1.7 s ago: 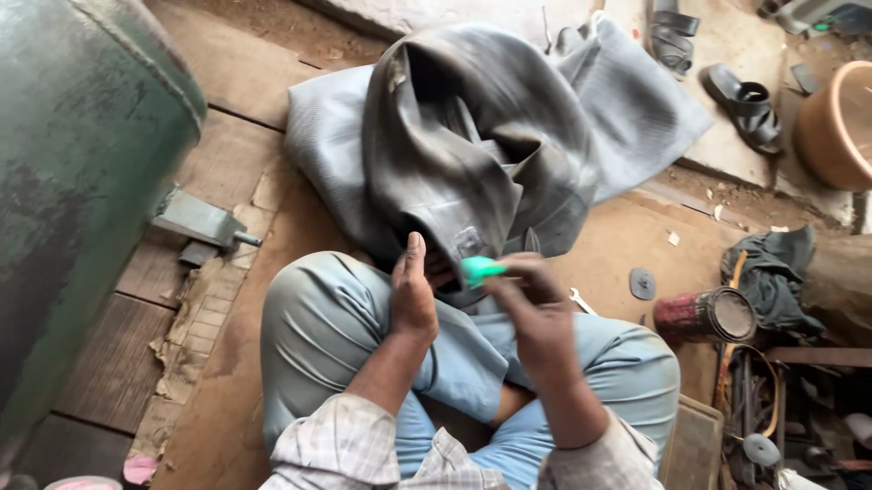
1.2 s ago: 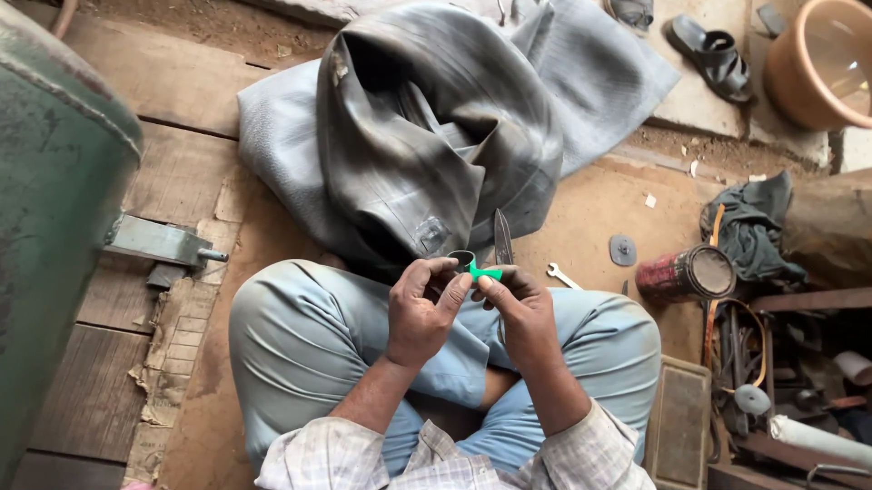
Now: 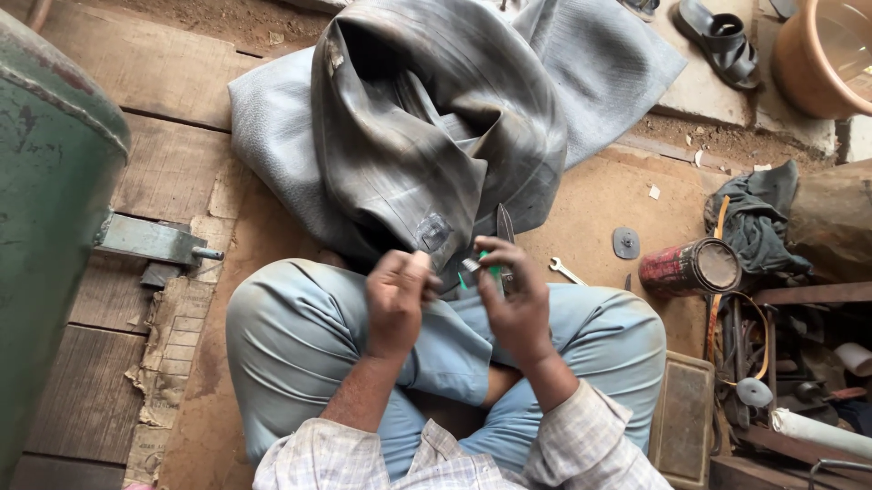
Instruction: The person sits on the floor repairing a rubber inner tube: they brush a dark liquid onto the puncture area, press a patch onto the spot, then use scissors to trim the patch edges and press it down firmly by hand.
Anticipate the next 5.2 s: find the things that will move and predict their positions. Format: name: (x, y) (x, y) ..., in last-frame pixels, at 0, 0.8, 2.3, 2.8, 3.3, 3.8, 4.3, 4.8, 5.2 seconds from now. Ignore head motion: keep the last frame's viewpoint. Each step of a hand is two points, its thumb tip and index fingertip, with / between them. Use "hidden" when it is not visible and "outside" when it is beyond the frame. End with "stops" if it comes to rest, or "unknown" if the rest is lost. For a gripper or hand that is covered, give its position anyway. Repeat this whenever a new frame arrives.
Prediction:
green-backed rubber patch strip: (477, 268) (453, 233) (444, 238) (450, 230) (460, 227) (457, 222) stops
left hand: (428, 262)/(438, 274) (415, 254)/(421, 242) (419, 243)/(417, 251) (425, 243)/(423, 243) (422, 243)/(421, 238) (422, 243)/(420, 241) (421, 244)/(421, 235) stops
right hand: (476, 273)/(481, 262) (440, 234)/(439, 225) (438, 241)/(437, 225) (443, 235)/(443, 230) (446, 232)/(461, 229) (448, 225)/(450, 222) (447, 219)/(455, 215) stops

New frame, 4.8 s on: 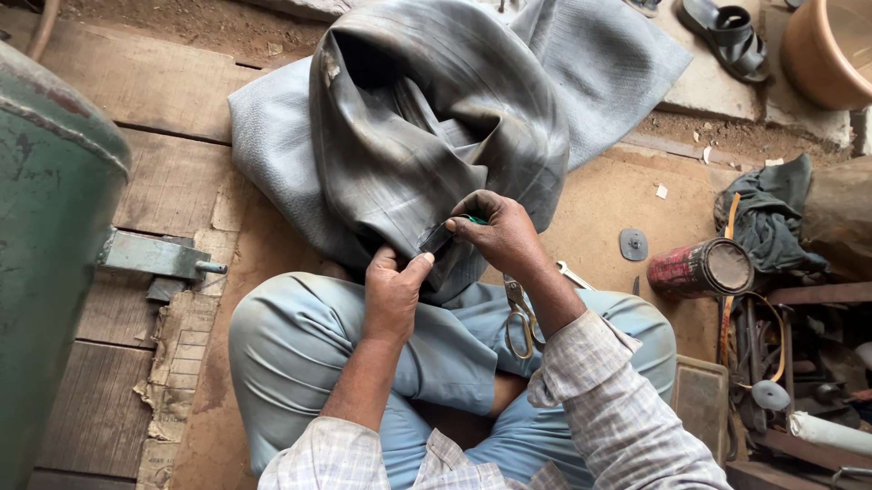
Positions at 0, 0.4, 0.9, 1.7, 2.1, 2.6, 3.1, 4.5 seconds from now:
left hand: (428, 253)/(427, 239) (425, 250)/(424, 238) (429, 229)/(429, 223) (438, 238)/(438, 233) (434, 235)/(439, 237) (421, 231)/(431, 231) (425, 250)/(422, 257) (453, 220)/(461, 203)
right hand: (449, 223)/(455, 219) (450, 222)/(456, 220) (452, 219)/(458, 217) (450, 227)/(459, 223) (452, 226)/(460, 223) (454, 228)/(459, 223) (451, 228)/(457, 222) (519, 269)/(531, 265)

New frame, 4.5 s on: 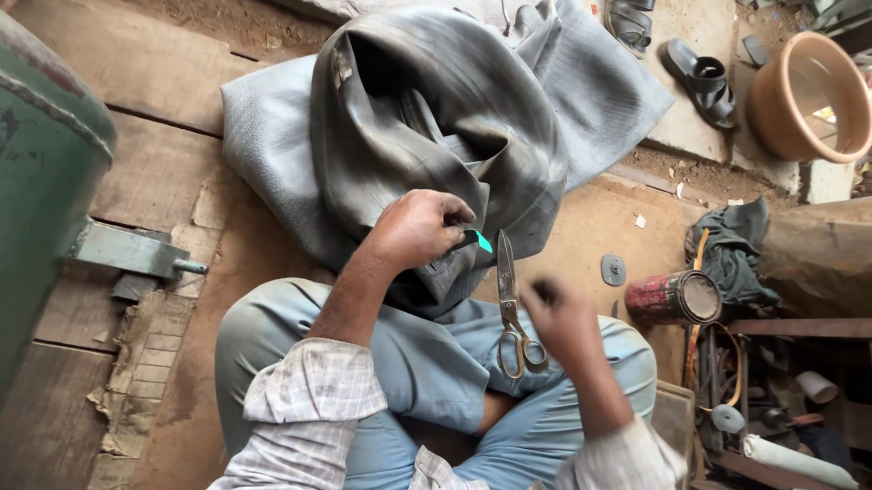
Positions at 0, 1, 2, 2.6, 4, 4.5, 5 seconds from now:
green-backed rubber patch strip: (476, 240) (474, 232) (470, 231) (470, 229) (467, 223) (360, 204) (283, 341)
brass-handled scissors: (510, 308) (495, 331) (473, 272) (478, 276) (470, 264) (519, 280) (519, 295)
left hand: (459, 235)/(467, 219) (458, 231)/(470, 211) (457, 221)/(473, 213) (456, 222)/(475, 209) (456, 214)/(471, 196) (355, 219)/(358, 195) (267, 351)/(254, 347)
right hand: (515, 288)/(526, 284) (501, 373)/(484, 373) (456, 322)/(500, 295) (467, 308)/(504, 308) (454, 305)/(496, 296) (496, 315)/(530, 320) (524, 301)/(550, 285)

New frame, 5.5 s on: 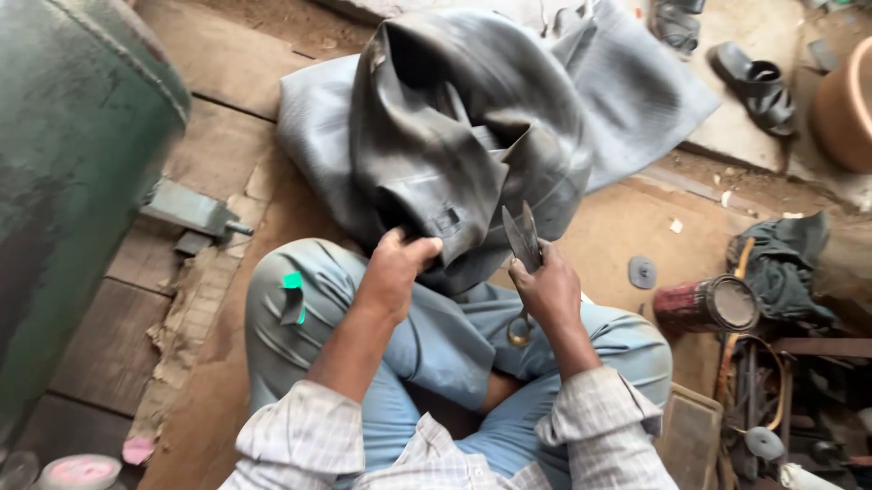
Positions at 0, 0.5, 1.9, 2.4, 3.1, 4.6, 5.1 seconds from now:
brass-handled scissors: (527, 265) (498, 258) (480, 251) (482, 251) (481, 253) (465, 254) (464, 250)
left hand: (435, 240)/(425, 221) (441, 230)/(445, 211) (441, 230)/(449, 212) (442, 232)/(450, 211) (442, 233)/(452, 214) (444, 247)/(454, 230) (442, 248)/(449, 240)
right hand: (514, 262)/(537, 241) (486, 257)/(481, 257) (471, 237)/(473, 263) (475, 243)/(479, 266) (479, 248)/(480, 269) (467, 248)/(466, 270) (467, 250)/(471, 261)

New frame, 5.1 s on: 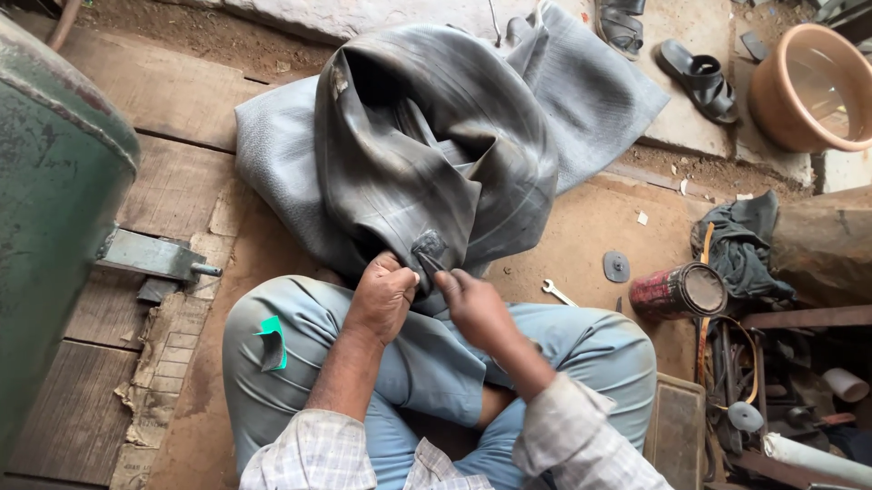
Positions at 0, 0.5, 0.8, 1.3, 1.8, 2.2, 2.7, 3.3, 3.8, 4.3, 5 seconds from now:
brass-handled scissors: (439, 274) (457, 280) (443, 277) (440, 272) (453, 271) (453, 266) (454, 269) (449, 264) (451, 268) (447, 274) (452, 265)
left hand: (416, 275)/(422, 266) (415, 274)/(419, 265) (415, 274)/(414, 273) (413, 275)/(411, 279) (413, 276)/(409, 279) (412, 274)/(409, 278) (412, 273)/(411, 271) (411, 275)/(412, 266) (408, 273)/(411, 264) (408, 275)/(409, 264) (414, 278)/(411, 281)

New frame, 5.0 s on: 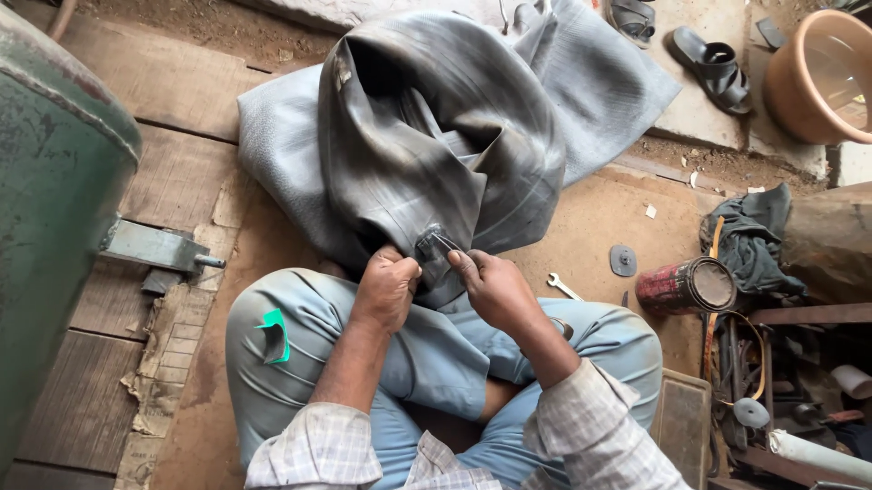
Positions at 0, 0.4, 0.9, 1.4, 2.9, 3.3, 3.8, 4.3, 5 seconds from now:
left hand: (420, 267)/(417, 270) (422, 271)/(426, 267) (420, 266)/(428, 268) (425, 272)/(431, 272) (421, 266)/(432, 260) (425, 269)/(431, 265) (423, 267)/(426, 260) stops
right hand: (452, 255)/(467, 272) (444, 263)/(460, 279) (446, 273)/(460, 276) (454, 278)/(467, 281) (456, 266)/(460, 266) (450, 269)/(459, 273) (463, 259)/(461, 279) (466, 258)/(463, 276) (458, 254)/(456, 276)

